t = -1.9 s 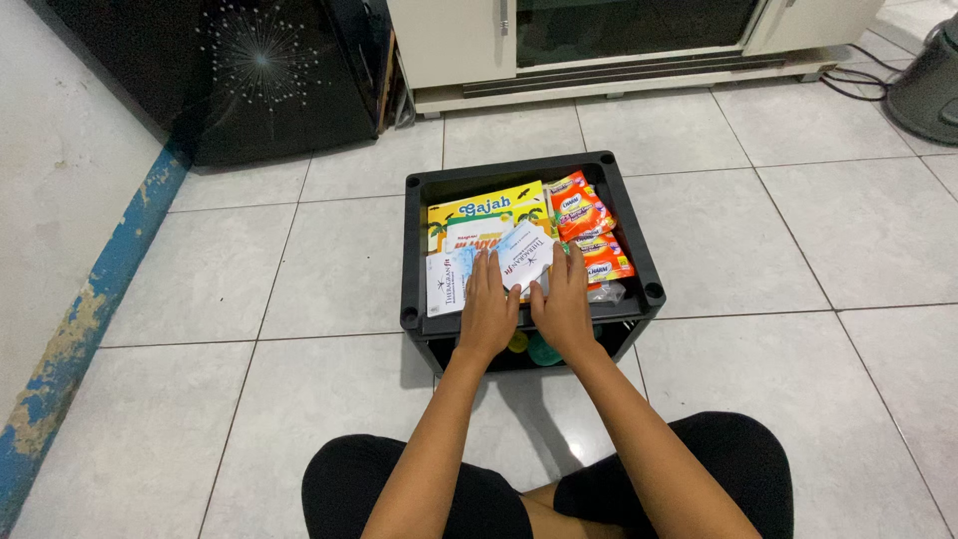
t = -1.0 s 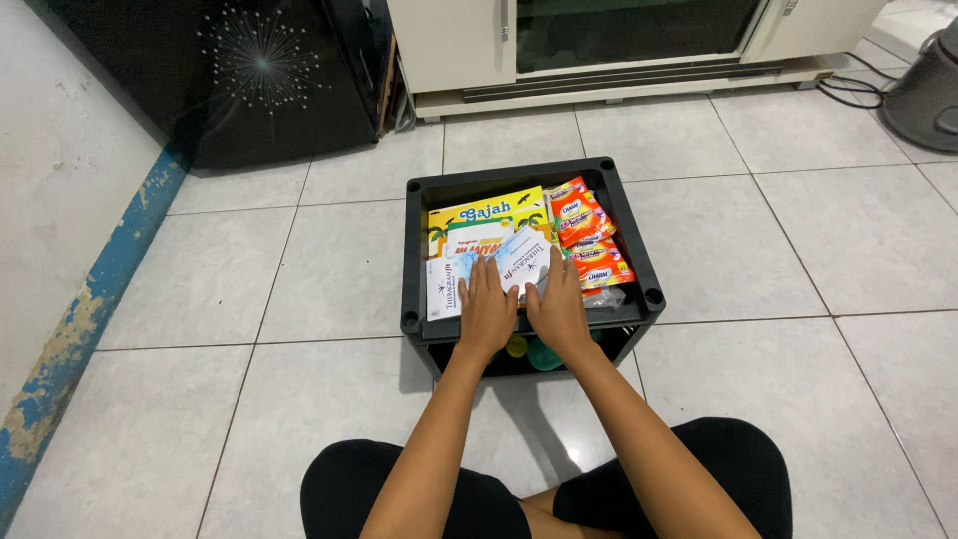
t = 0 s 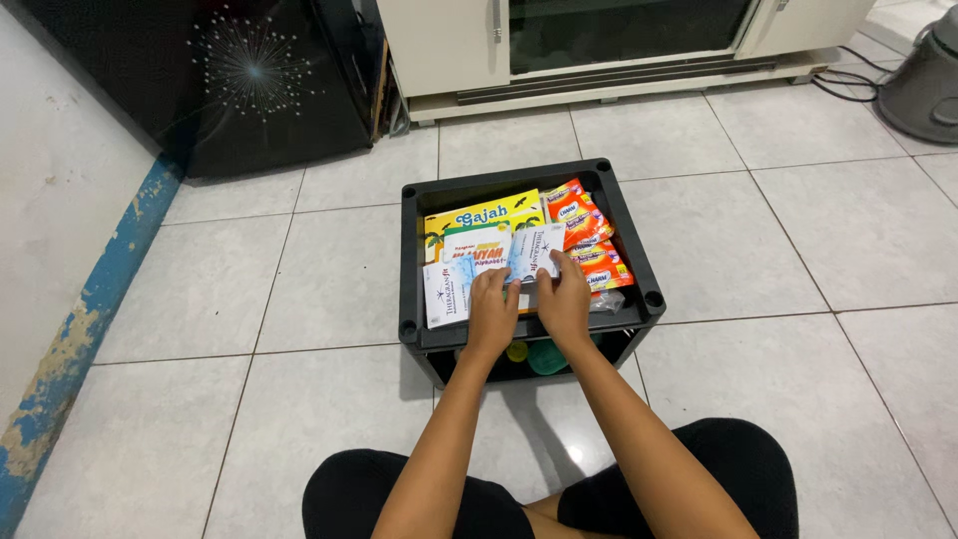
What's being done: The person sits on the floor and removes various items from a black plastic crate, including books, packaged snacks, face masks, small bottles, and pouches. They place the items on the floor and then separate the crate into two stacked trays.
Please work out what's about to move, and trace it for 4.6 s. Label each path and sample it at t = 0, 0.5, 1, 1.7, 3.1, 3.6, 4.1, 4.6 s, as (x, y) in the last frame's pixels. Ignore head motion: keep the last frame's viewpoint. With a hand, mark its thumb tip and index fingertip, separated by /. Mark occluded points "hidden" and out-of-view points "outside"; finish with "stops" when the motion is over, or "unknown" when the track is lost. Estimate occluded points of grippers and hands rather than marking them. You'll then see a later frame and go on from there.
white and blue sachet: (536, 252) (635, 222) (739, 308) (696, 335) (704, 330) stops
white and blue sachet: (448, 290) (448, 290) (448, 290) (448, 290) (451, 291) (532, 241) (796, 289) (751, 347)
left hand: (517, 283)/(508, 272) (613, 249)/(597, 226) (714, 318)/(712, 303) (689, 334)/(688, 347) (422, 271)/(430, 267) (503, 231)/(482, 218) (772, 277)/(763, 286) (734, 328)/(732, 342)
right hand: (541, 270)/(554, 252) (657, 255)/(676, 227) (758, 332)/(774, 317) (712, 359)/(719, 344) (456, 281)/(476, 270) (546, 243)/(554, 228) (808, 303)/(820, 291) (761, 352)/(768, 359)

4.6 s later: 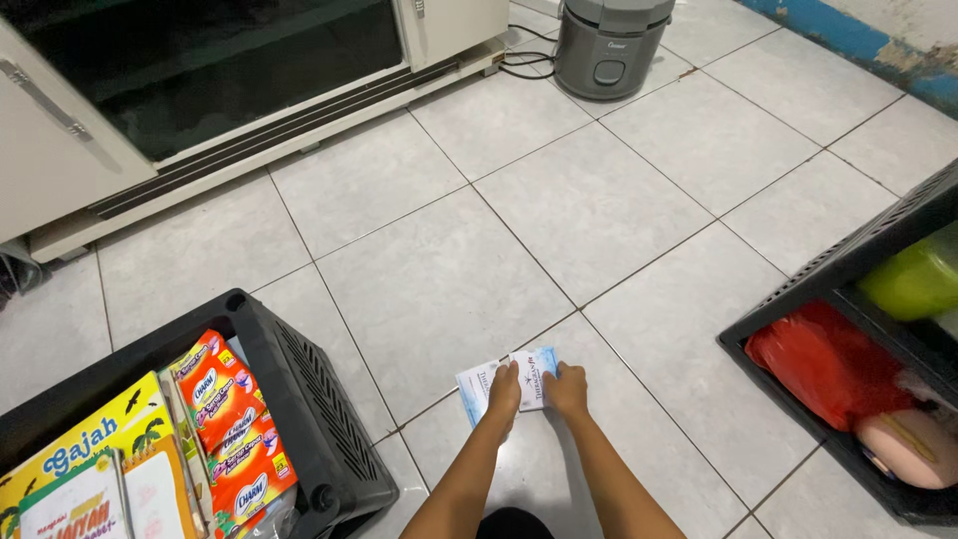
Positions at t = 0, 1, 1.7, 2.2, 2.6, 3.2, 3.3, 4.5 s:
white and blue sachet: (531, 377) (524, 389) (524, 389) (524, 389) (524, 389) (520, 365) (519, 364) (512, 385)
green and white Hijaiyah booklet: (72, 512) (72, 512) (104, 526) (352, 364) (578, 368) (565, 381) (565, 380) (550, 421)
orange spiral-bound activity book: (153, 494) (153, 494) (153, 494) (153, 494) (153, 494) (153, 494) (153, 494) (135, 527)
left hand: (513, 363)/(521, 372) (114, 462)/(107, 430) (72, 534)/(80, 520) (338, 383)/(329, 350) (558, 369)/(549, 362) (522, 387)/(511, 370) (521, 387)/(509, 369) outside
right hand: (545, 373)/(555, 373) (192, 438)/(204, 393) (138, 503)/(168, 455) (410, 366)/(419, 323) (609, 379)/(614, 357) (588, 399)/(597, 383) (580, 400)/(595, 385) (176, 537)/(232, 477)

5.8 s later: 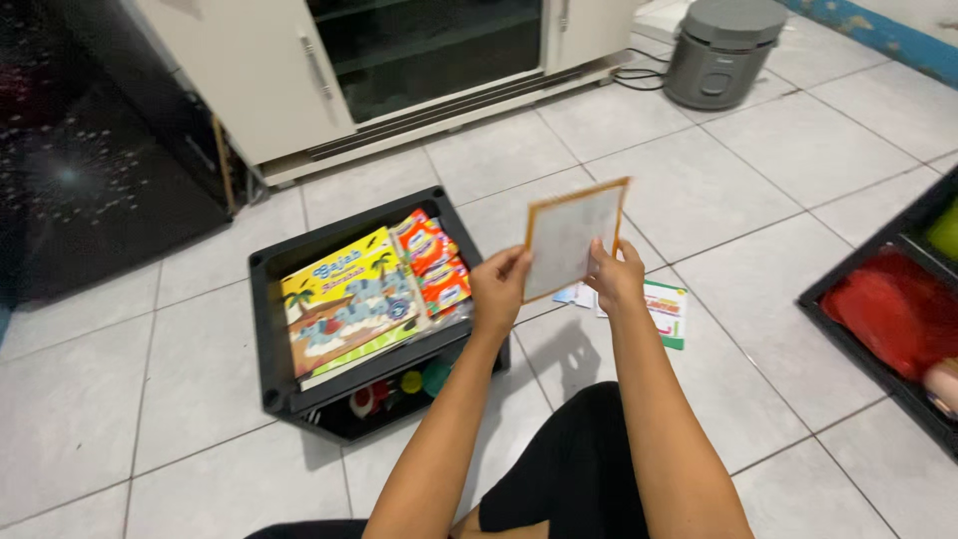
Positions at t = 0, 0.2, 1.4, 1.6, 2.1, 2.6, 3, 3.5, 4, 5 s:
orange spiral-bound activity book: (575, 238) (641, 256) (631, 237) (627, 236) (648, 259) (627, 240) (618, 249) (613, 259) (655, 282) (664, 328)
left hand: (528, 255)/(527, 248) (561, 288)/(577, 275) (618, 275)/(611, 269) (587, 246)/(595, 261) (596, 271)/(605, 242) (655, 282)/(605, 237) (587, 256)/(596, 258) (576, 273)/(577, 242) (592, 285)/(599, 280) (609, 272)/(608, 252)
right hand: (593, 239)/(606, 239) (672, 230)/(640, 223) (665, 249)/(677, 252) (666, 260)/(675, 267) (666, 253)/(649, 258) (644, 259)/(645, 266) (657, 256)/(654, 259) (651, 263)/(655, 269) (699, 266)/(673, 273) (636, 287)/(661, 269)

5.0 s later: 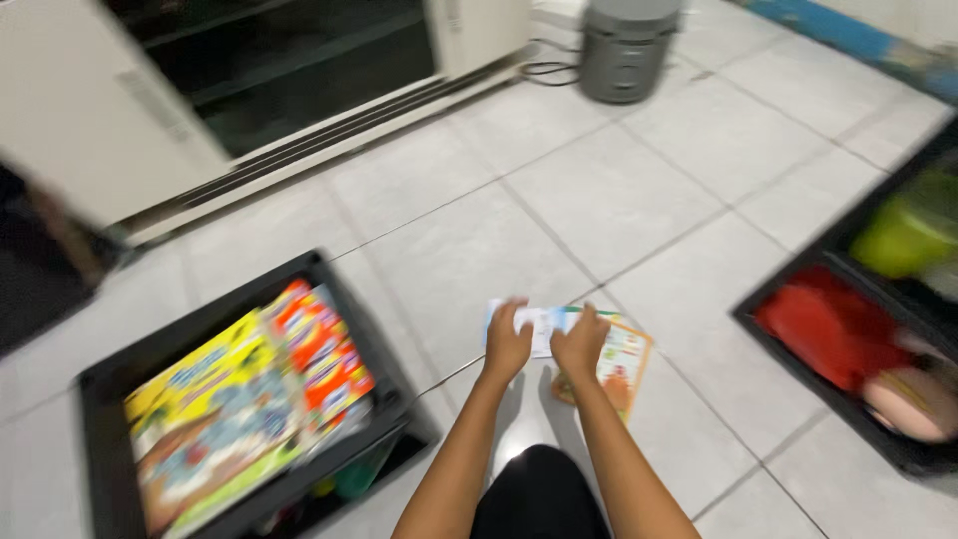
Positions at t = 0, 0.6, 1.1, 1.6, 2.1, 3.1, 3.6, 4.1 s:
yellow Gajah picture book: (210, 419) (210, 419) (197, 401) (424, 246) (572, 303) (572, 285) stops
green spider picture book: (239, 482) (239, 482) (239, 482) (239, 482) (239, 482) (239, 482) (205, 415) (374, 254)
left hand: (528, 322)/(524, 300) (227, 424)/(196, 416) (227, 437)/(196, 426) (366, 314)/(336, 287) (532, 327)/(527, 321) (280, 375)/(256, 360) (226, 440)/(205, 437) (257, 366)/(234, 340)
right hand: (561, 328)/(586, 303) (236, 443)/(273, 397) (257, 390)/(271, 354) (501, 277)/(513, 260) (602, 340)/(610, 331) (307, 364)/(308, 333) (232, 416)/(265, 377) (414, 291)/(430, 274)

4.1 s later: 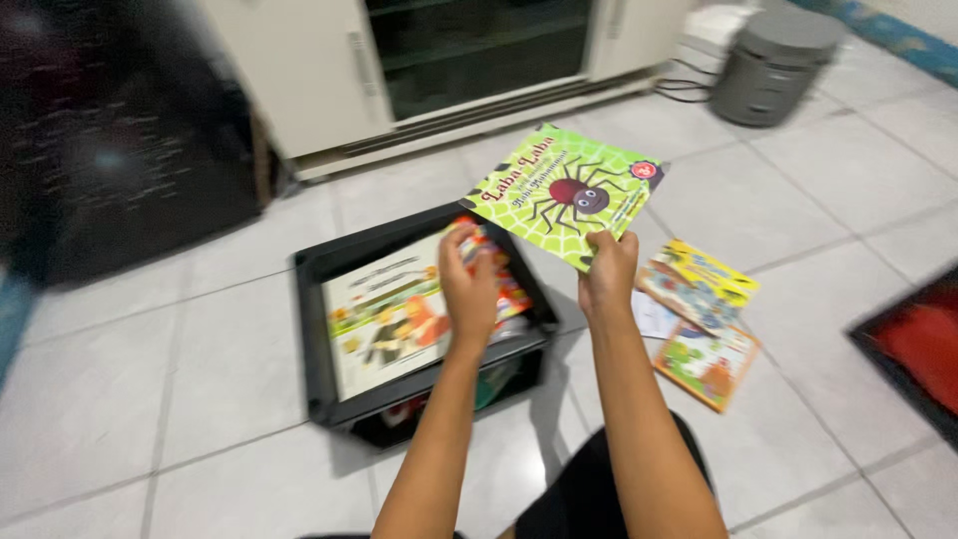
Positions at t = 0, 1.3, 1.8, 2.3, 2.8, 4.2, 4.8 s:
green spider picture book: (569, 195) (747, 317) stops
cream Hari Pertama Sekolah book: (389, 317) (389, 317) (389, 317) (402, 304) (383, 291) (740, 364) (735, 355)
left hand: (483, 253)/(469, 230) (507, 236)/(486, 214) (379, 313)/(368, 313) (377, 323)/(372, 325) (368, 319)/(364, 315) (660, 350)/(654, 342) (594, 259)/(596, 239)
right hand: (593, 232)/(605, 223) (513, 256)/(514, 245) (428, 309)/(459, 290) (437, 314)/(475, 301) (416, 267)/(424, 253) (696, 375)/(703, 369) (606, 261)/(621, 253)

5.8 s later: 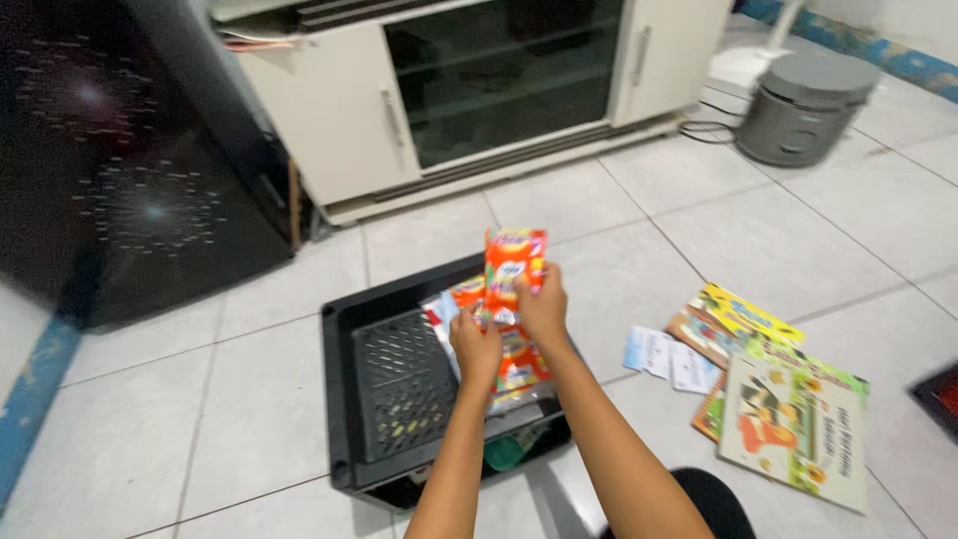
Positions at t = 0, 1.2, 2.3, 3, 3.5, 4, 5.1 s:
orange snack packet: (513, 273) (671, 420) stops
orange snack packet: (519, 371) (519, 371) (541, 301) (710, 364) (697, 393) (715, 400) (715, 400)
orange snack packet: (513, 344) (513, 344) (513, 344) (513, 344) (513, 344) (513, 344) (666, 298)
left hand: (489, 320)/(476, 306) (653, 311)/(640, 285) (505, 314)/(507, 306) (675, 363)/(667, 356) (673, 367)/(665, 360) (520, 319)/(514, 302) (623, 314)/(603, 292)
right hand: (521, 284)/(537, 270) (617, 303)/(648, 290) (559, 321)/(575, 290) (717, 394)/(724, 380) (696, 391)/(706, 386) (524, 318)/(531, 303) (659, 318)/(683, 298)

